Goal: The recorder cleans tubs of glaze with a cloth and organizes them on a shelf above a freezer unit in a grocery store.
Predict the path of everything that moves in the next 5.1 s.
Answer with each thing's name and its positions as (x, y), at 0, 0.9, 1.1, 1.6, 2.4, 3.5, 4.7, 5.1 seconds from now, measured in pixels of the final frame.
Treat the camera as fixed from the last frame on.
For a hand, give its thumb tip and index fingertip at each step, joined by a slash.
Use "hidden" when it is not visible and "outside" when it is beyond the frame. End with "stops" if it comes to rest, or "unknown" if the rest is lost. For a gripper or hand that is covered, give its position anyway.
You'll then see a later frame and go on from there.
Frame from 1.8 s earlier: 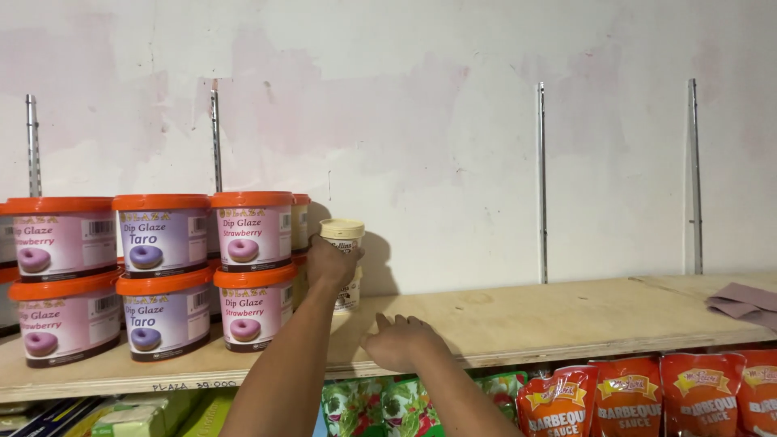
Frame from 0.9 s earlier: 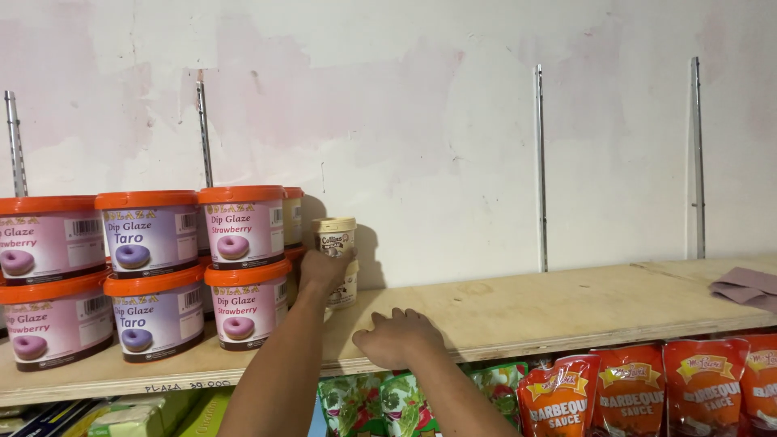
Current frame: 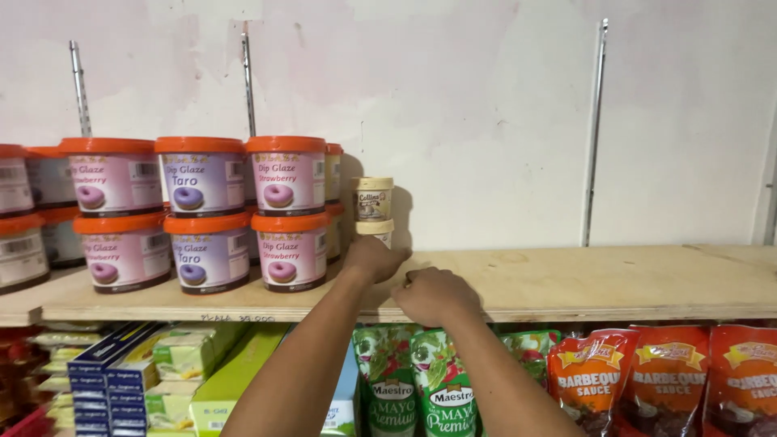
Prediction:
cream Collins glaze tub with white label: hidden hidden outside outside outside outside outside (508, 379)
left hand: (408, 251)/(373, 250) (425, 315)/(416, 306) (432, 362)/(421, 321) outside outside outside outside outside/(470, 352)
right hand: (400, 291)/(408, 287) (431, 339)/(428, 307) (435, 364)/(432, 315) outside outside outside outside/(493, 415) (454, 331)/(505, 290)

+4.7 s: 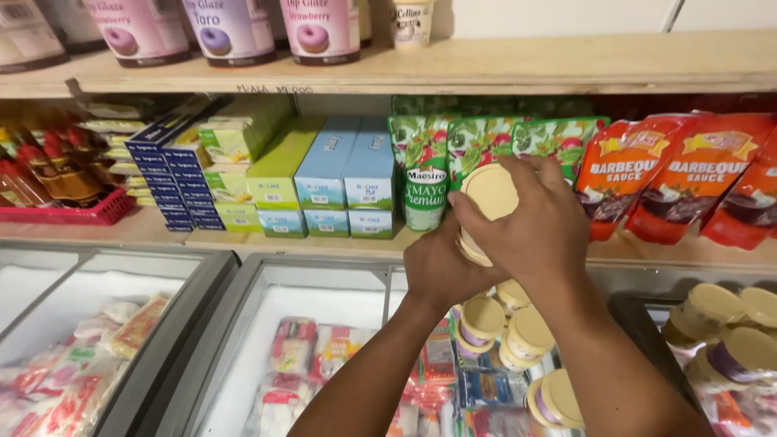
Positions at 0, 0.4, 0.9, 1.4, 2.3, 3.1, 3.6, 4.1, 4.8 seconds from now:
cream Collins glaze tub with white label: (488, 200) (521, 48) outside outside outside outside outside outside outside
cream Collins glaze tub with white label: (474, 249) (505, 136) outside outside outside stops
left hand: (518, 268)/(473, 208) (548, 168)/(490, 102) (557, 28)/outside outside outside outside outside outside (417, 47)/(398, 23)
right hand: (458, 199)/(503, 159) (475, 57)/(538, 14) outside outside outside outside outside outside outside

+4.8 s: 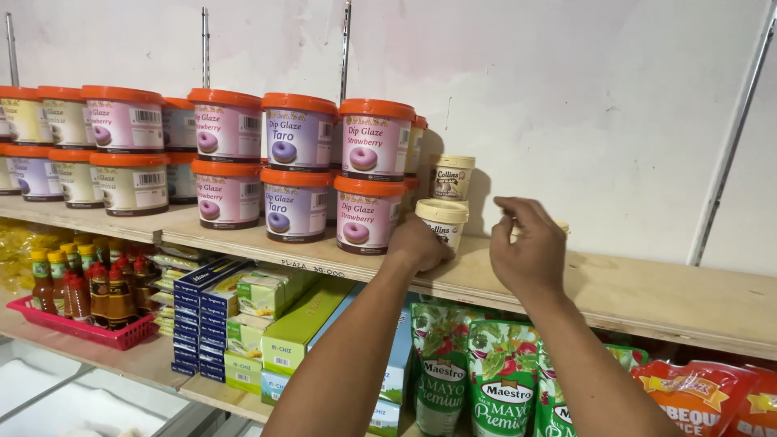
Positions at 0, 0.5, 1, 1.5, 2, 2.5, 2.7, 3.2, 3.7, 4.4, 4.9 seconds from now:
cream Collins glaze tub with white label: (560, 233) (520, 231) (524, 236) (515, 226) (479, 178) (440, 176) (440, 176) (441, 181) stops
left hand: (450, 257)/(436, 233) (458, 259)/(428, 247) stops
right hand: (503, 218)/(496, 200) (506, 241)/(549, 191) (501, 257)/(574, 204) (493, 244)/(569, 194) (455, 190)/(527, 152) (417, 187)/(465, 149) (418, 188)/(465, 150) (442, 179)/(463, 154) (435, 195)/(456, 176) (434, 197)/(448, 189) (434, 199)/(448, 193)

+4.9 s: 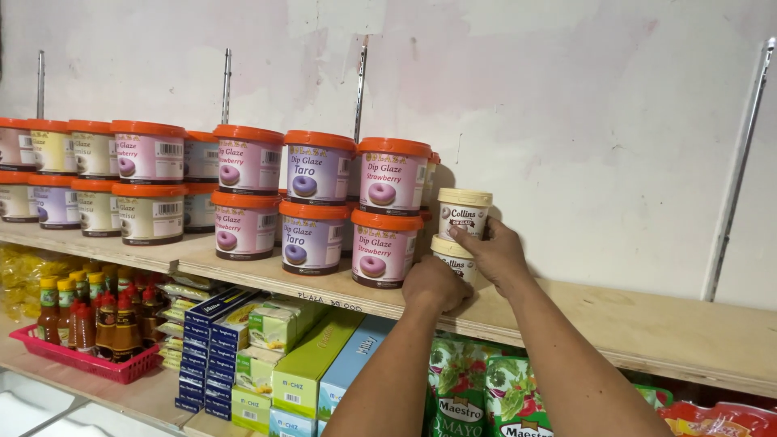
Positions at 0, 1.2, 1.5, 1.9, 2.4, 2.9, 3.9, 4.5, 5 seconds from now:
mauve cleaning cloth: hidden outside outside outside outside outside (683, 390) outside outside
left hand: (470, 294)/(444, 284) (566, 317)/(516, 286) (629, 328)/(575, 325) (724, 342)/(657, 337) (776, 350)/(701, 346) (768, 345)/(694, 348) (572, 399)/(572, 366) outside outside
right hand: (452, 232)/(464, 225) (590, 314)/(603, 285) (654, 326)/(677, 285) (776, 335)/outside outside outside (581, 381)/(579, 366) outside outside

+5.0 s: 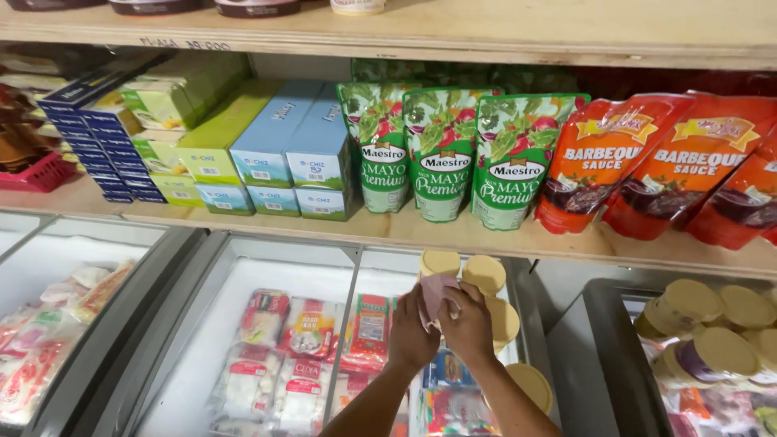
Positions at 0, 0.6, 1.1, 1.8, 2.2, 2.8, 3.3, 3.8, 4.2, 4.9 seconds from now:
mauve cleaning cloth: (436, 295) (434, 296) (388, 317) (371, 348) (385, 331) (381, 334) (421, 362) (451, 325) (500, 273) outside
cream Collins glaze tub with purple label: (441, 331) (435, 321) (412, 341) (382, 368) (388, 350) (394, 335) (399, 322) (408, 298) (447, 208) outside
left hand: (431, 322)/(417, 283) (446, 325)/(428, 301) (424, 339)/(398, 315) (398, 371)/(387, 356) (410, 360)/(384, 329) (410, 351)/(405, 331) (408, 333)/(407, 312) (436, 331)/(412, 279) (468, 265)/(428, 171) outside
right hand: (443, 301)/(445, 288) (430, 323)/(438, 314) (399, 328)/(395, 311) (389, 362)/(381, 347) (404, 346)/(400, 329) (398, 357)/(390, 348) (430, 341)/(421, 339) (443, 326)/(437, 318) (461, 265)/(470, 245) (511, 64)/outside

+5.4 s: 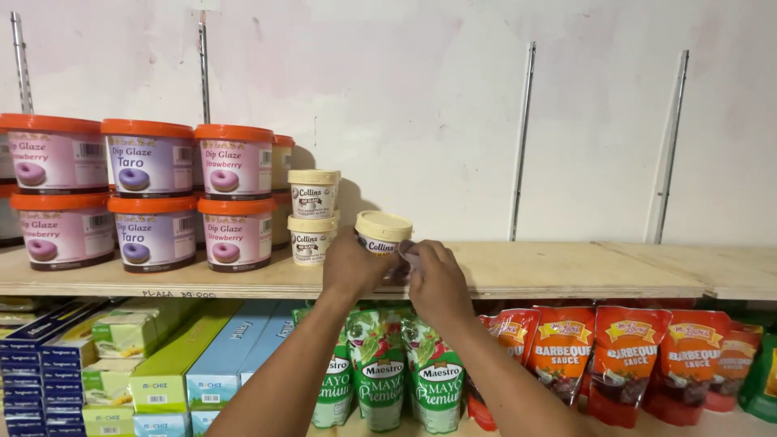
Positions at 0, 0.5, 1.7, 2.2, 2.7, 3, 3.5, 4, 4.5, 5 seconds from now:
mauve cleaning cloth: (409, 259) (397, 259) (399, 262) (401, 261) (406, 256) (427, 265) (406, 405) outside outside outside
cream Collins glaze tub with purple label: (382, 239) (373, 230) (368, 224) (370, 222) (374, 222) (374, 222) (374, 222) hidden hidden hidden
left hand: (404, 251)/(363, 235) (389, 244)/(368, 241) (383, 243)/(365, 240) (385, 243)/(369, 241) (394, 245)/(378, 247) (423, 262)/(420, 251) (411, 405)/(406, 386) outside outside outside
right hand: (418, 269)/(411, 250) (401, 265)/(400, 266) (397, 254)/(396, 275) (399, 254)/(396, 273) (413, 256)/(411, 258) (436, 279)/(430, 267) (416, 414)/(409, 398) outside outside outside

